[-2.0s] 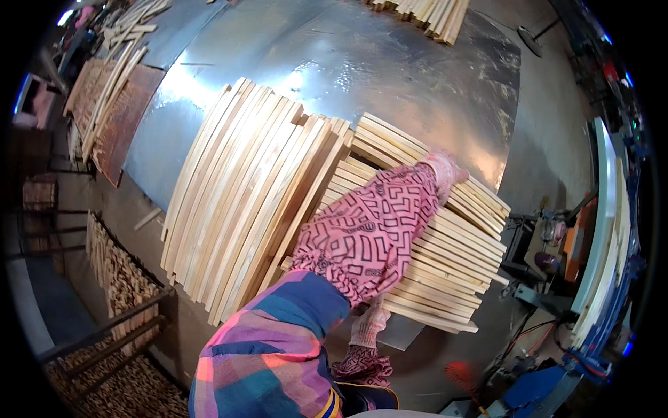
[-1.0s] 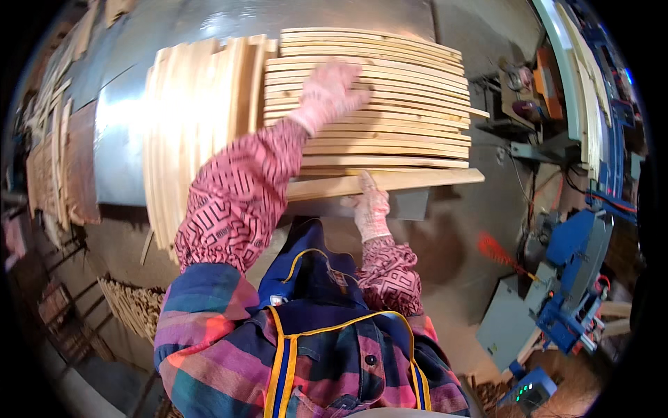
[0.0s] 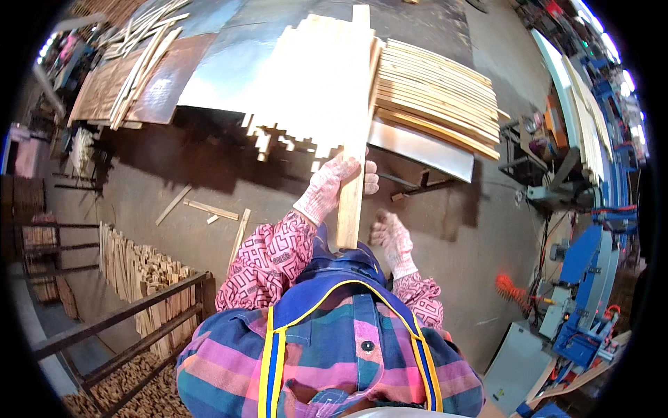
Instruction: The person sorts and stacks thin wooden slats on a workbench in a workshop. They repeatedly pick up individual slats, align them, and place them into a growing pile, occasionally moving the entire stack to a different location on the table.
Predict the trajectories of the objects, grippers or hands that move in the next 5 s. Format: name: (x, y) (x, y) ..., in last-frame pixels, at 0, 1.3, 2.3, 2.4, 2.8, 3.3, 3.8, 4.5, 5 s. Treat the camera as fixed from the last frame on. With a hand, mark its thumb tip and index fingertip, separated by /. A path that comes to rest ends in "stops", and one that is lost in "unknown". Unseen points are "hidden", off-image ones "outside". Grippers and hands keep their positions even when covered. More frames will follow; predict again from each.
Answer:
pale wooden slat: (356, 125) (222, 111) (274, 80) (264, 73) stops
left hand: (353, 159)/(365, 152) (219, 121)/(225, 114) (254, 119)/(252, 114) (234, 143)/(232, 134) (172, 242)/(172, 244) (140, 186)/(144, 186) (113, 142)/(120, 150) (123, 94)/(124, 92) (139, 73)/(146, 73)
right hand: (395, 215)/(379, 215) (280, 154)/(272, 158) (276, 135)/(277, 136) (250, 138)/(253, 136) (147, 194)/(151, 192) (138, 142)/(144, 138) (139, 84)/(156, 72) (133, 98)/(147, 86) (154, 73)/(161, 79)

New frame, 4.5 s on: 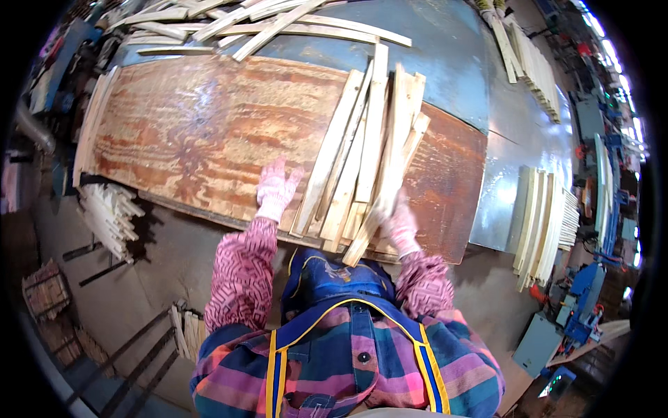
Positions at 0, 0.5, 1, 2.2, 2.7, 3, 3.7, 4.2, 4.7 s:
bundle of wooden slats: (367, 157) (380, 164) (382, 168) (366, 224) (373, 212) (375, 210) (359, 220) (344, 227) (342, 231)
left hand: (299, 172)/(281, 157) (375, 152)/(352, 138) (382, 177)/(361, 158) (362, 250)/(349, 230) (375, 238)/(339, 221) (377, 239)/(342, 220) (363, 245)/(343, 224) (341, 250)/(347, 242) (334, 253)/(342, 242)
right hand: (378, 210)/(402, 190) (418, 171)/(409, 173) (396, 177)/(396, 182) (385, 233)/(383, 239) (389, 183)/(401, 170) (390, 193)/(402, 173) (379, 224)/(383, 217) (376, 235)/(378, 218) (359, 240)/(362, 219)

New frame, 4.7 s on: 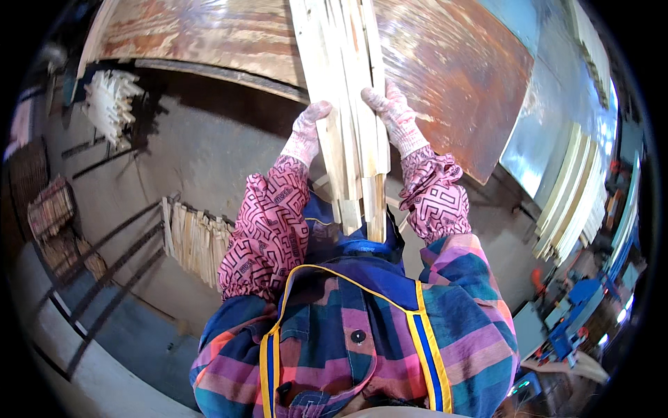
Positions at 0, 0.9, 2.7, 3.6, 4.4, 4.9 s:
bundle of wooden slats: (348, 99) (130, 126) (182, 226) (182, 226) hidden hidden
left hand: (325, 105)/(340, 99) (139, 193)/(125, 178) (173, 216)/(180, 219) (162, 205)/(164, 201) (146, 202)/(148, 198) (126, 162)/(127, 160)
right hand: (361, 92)/(371, 78) (147, 121)/(141, 120) (155, 189)/(160, 183) (139, 107)/(143, 105) (154, 123)/(157, 119) (135, 139)/(144, 129)

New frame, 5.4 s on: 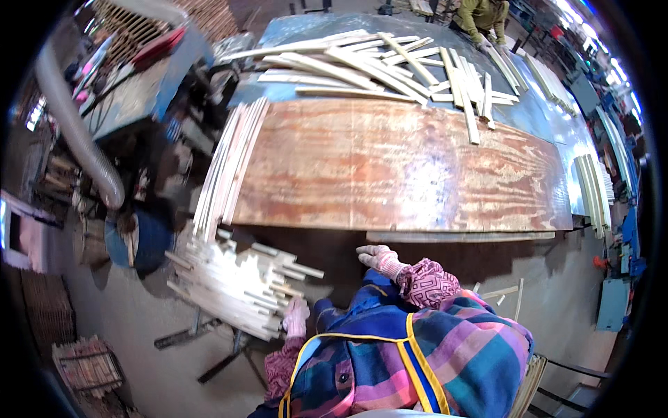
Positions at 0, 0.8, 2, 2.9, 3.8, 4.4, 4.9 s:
brown-sided wooden slat: (355, 92) (342, 81) (325, 156) (325, 170) (288, 185) stops
pale wooden slat: hidden hidden (365, 142) (348, 159) (314, 166) stops
pale wooden slat: hidden hidden (331, 112) (355, 125) (348, 149) (318, 175) (316, 171)
pale wooden slat: hidden hidden hidden (396, 82) (396, 82) (412, 82) (331, 148)
left hand: (296, 299)/(300, 298) (358, 171)/(356, 172) (339, 188)/(331, 178) (338, 202)/(318, 188) (365, 168)/(361, 175) (345, 194)/(330, 172) (357, 173)/(342, 166)
right hand: (360, 257)/(359, 250) (382, 102)/(383, 104) (387, 176)/(386, 172) (367, 186)/(361, 181) (376, 153)/(377, 148) (406, 112)/(407, 114) (379, 126)/(375, 120)

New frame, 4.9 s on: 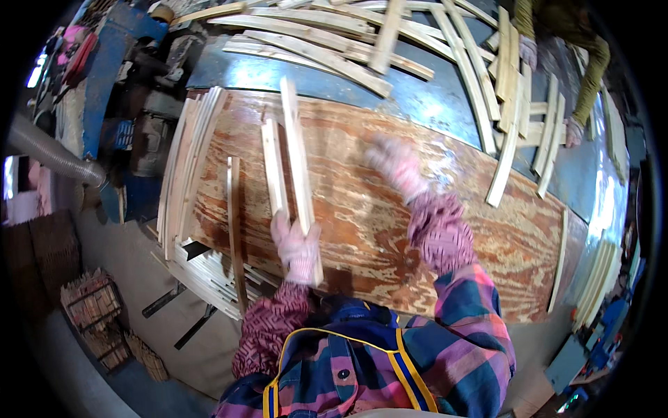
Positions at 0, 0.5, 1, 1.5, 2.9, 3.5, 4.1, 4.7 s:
pale wooden slat: (300, 172) (286, 193) stops
pale wooden slat: (318, 59) (305, 101) (286, 162) (291, 181) stops
pale wooden slat: (292, 57) (292, 57) (290, 53) (299, 78) (294, 183) stops
pale wooden slat: hidden hidden (298, 43) (298, 43) (321, 168) (249, 209) (236, 192) (236, 192)
knotty wooden slat: hidden hidden hidden hidden (296, 67) (353, 183) (293, 202) (293, 202)
pale wooden slat: hidden hidden hidden hidden (301, 47) (301, 47) (355, 193) (241, 195)
pale wooden slat: hidden hidden hidden hidden hidden (314, 58) (314, 58) (321, 76)
left hand: (318, 227)/(302, 212) (325, 169)/(311, 161) (304, 244)/(290, 220) (331, 173)/(325, 165) (334, 216)/(337, 209) (255, 269)/(241, 253) (324, 231)/(314, 199) (251, 248)/(236, 233)
right hand: (368, 168)/(368, 152) (351, 151)/(350, 152) (346, 87)/(357, 67) (363, 119)/(367, 113) (358, 94)/(365, 87) (375, 245)/(381, 236) (364, 261)/(347, 267) (360, 137)/(375, 112)

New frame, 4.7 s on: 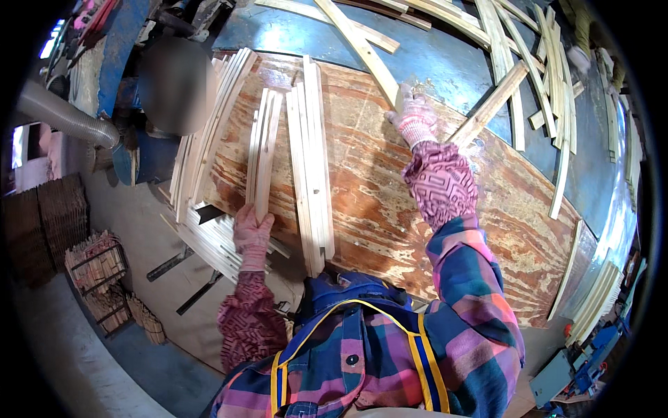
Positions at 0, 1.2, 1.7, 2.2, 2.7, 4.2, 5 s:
pale wooden slat: (361, 48) (275, 150) (274, 166) stops
tan wooden slat: (487, 107) (457, 148) (311, 139) (273, 153) (277, 172) stops
pale wooden slat: hidden (524, 103) (537, 92) (533, 124) (386, 139) (261, 170) (261, 170)
pale wooden slat: hidden hidden hidden (467, 34) (467, 34) (340, 127) (361, 144)
pale wooden slat: (329, 19) (329, 19) (329, 19) (329, 19) (329, 19) (329, 19) (420, 141)
left hand: (272, 214)/(258, 197) (289, 187)/(269, 164) (321, 204)/(309, 183) (272, 205)/(248, 183) (386, 176)/(375, 139) (345, 204)/(337, 183) (359, 211)/(325, 177)
right hand: (396, 113)/(412, 91) (418, 194)/(420, 173) (512, 141)/(528, 137) (530, 174)/(505, 160) (411, 193)/(416, 169) (412, 108)/(415, 97) (459, 205)/(441, 201)

